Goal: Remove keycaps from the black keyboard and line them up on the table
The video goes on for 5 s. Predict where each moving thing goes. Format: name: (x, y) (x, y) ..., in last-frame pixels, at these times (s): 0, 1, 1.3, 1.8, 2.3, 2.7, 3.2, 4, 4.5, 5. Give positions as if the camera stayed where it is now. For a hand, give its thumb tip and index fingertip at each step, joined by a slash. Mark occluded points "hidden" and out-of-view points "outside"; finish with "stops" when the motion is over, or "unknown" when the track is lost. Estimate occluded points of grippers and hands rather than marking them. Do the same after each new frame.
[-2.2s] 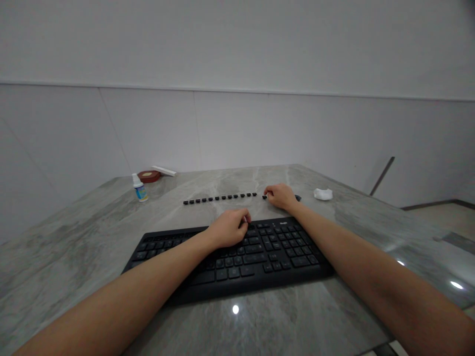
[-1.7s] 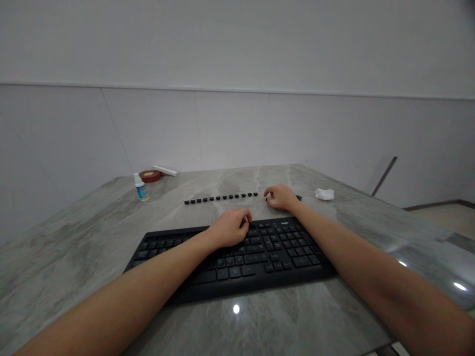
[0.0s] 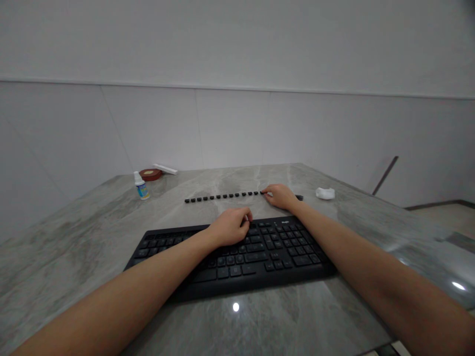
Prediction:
keycap puller with dark handle: (298, 198) (298, 198) (294, 199) (283, 204) (270, 212) (272, 214) (271, 214) (266, 219) (285, 200) (292, 199)
left hand: (246, 223)/(252, 223) (245, 223)/(252, 223) (241, 217)/(248, 218) (244, 216)/(245, 219) (243, 216)/(240, 223) (251, 223)/(244, 228) (241, 214)/(241, 218) (244, 212)/(245, 214) (245, 214)/(247, 217) (245, 215)/(248, 218)
right hand: (265, 195)/(261, 193) (268, 194)/(263, 191) (271, 176)/(267, 175) (263, 201)/(261, 209) (267, 216)/(260, 212) (272, 221)/(259, 216) (267, 216)/(270, 221) (262, 221)/(260, 221) (257, 223)/(256, 224) (263, 220)/(264, 223)

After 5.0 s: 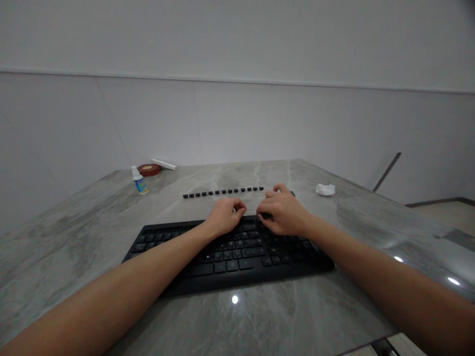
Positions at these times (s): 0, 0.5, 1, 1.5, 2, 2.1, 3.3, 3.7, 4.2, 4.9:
keycap puller with dark handle: (291, 195) (275, 216) (291, 193) (286, 194) (290, 194) (285, 200) hidden hidden hidden (303, 206)
left hand: (244, 210)/(246, 213) (245, 214)/(250, 216) (251, 219)/(255, 222) (253, 221)/(255, 224) (260, 287)/(268, 220) (259, 289)/(268, 220) (252, 223)/(255, 224) stops
right hand: (262, 215)/(263, 219) (269, 219)/(270, 223) (268, 219)/(270, 224) (267, 223)/(269, 227) (279, 193)/(277, 195) (273, 198)/(271, 200) (264, 221)/(253, 222) stops

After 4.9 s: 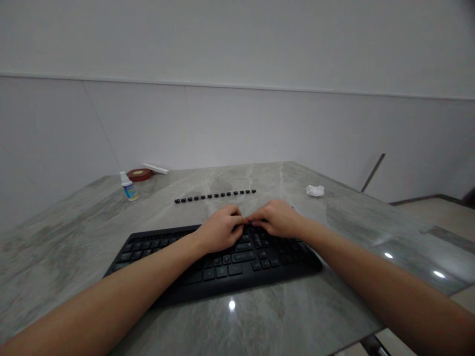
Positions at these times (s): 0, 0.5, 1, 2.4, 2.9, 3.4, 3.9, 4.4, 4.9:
keycap puller with dark handle: (292, 209) (297, 210) hidden (293, 210) (289, 208) (285, 207) (282, 206) (287, 210) (287, 209)
left hand: (242, 227)/(249, 226) (241, 227)/(249, 227) (240, 228)/(253, 225) (249, 221)/(250, 225) stops
right hand: (256, 223)/(245, 223) (256, 223)/(246, 224) (257, 223)/(249, 225) (257, 222)/(259, 226) (258, 222)/(252, 223) (255, 222)/(254, 225) (255, 221)/(253, 223) (254, 220)/(254, 225) (256, 219)/(257, 224)

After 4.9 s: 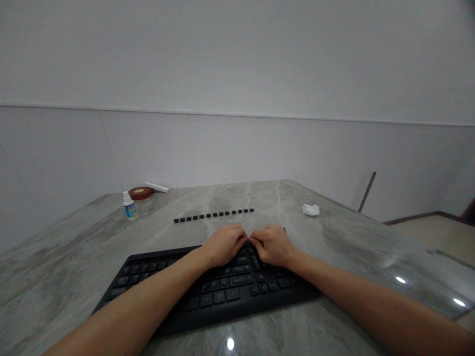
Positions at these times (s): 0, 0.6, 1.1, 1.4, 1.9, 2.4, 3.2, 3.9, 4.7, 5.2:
keycap puller with dark handle: (284, 229) (281, 226) (279, 220) (276, 218) (275, 217) (278, 221) (281, 226) (287, 233) (278, 220) (277, 215)

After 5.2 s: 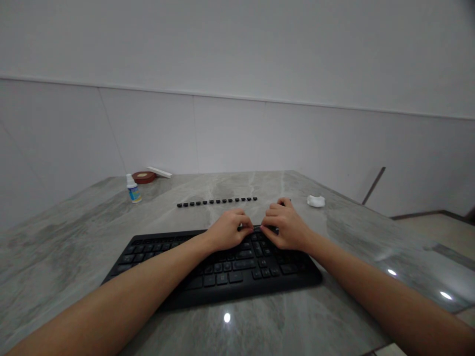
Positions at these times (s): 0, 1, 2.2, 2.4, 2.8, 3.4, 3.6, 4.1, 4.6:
keycap puller with dark handle: (282, 204) (283, 211) (265, 231) (266, 230) (267, 228) (272, 226) (272, 225) (271, 227) (281, 201)
right hand: (263, 228)/(268, 232) (255, 232)/(261, 238) (256, 230)/(258, 234) (257, 227)/(259, 231) (255, 226)/(256, 230) (264, 224)/(260, 227) (265, 225)/(260, 227) (260, 226)/(260, 232) (260, 229)/(262, 235)

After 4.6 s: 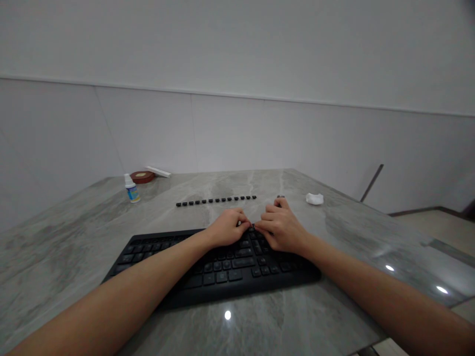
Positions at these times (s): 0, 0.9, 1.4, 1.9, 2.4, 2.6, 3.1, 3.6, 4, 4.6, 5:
keycap puller with dark handle: (281, 199) (282, 201) (278, 203) (275, 203) (278, 202) (279, 205) (265, 220) (273, 220) (281, 220) (293, 221) (292, 219)
right hand: (260, 227)/(262, 233) (261, 229)/(261, 233) (255, 228)/(254, 228) (256, 226)/(253, 229) (257, 226)/(257, 229) (256, 225)/(258, 230) (257, 225)/(257, 230) (257, 225)/(258, 228) (257, 225)/(259, 228) (256, 230)/(250, 230) (258, 231)/(252, 232)

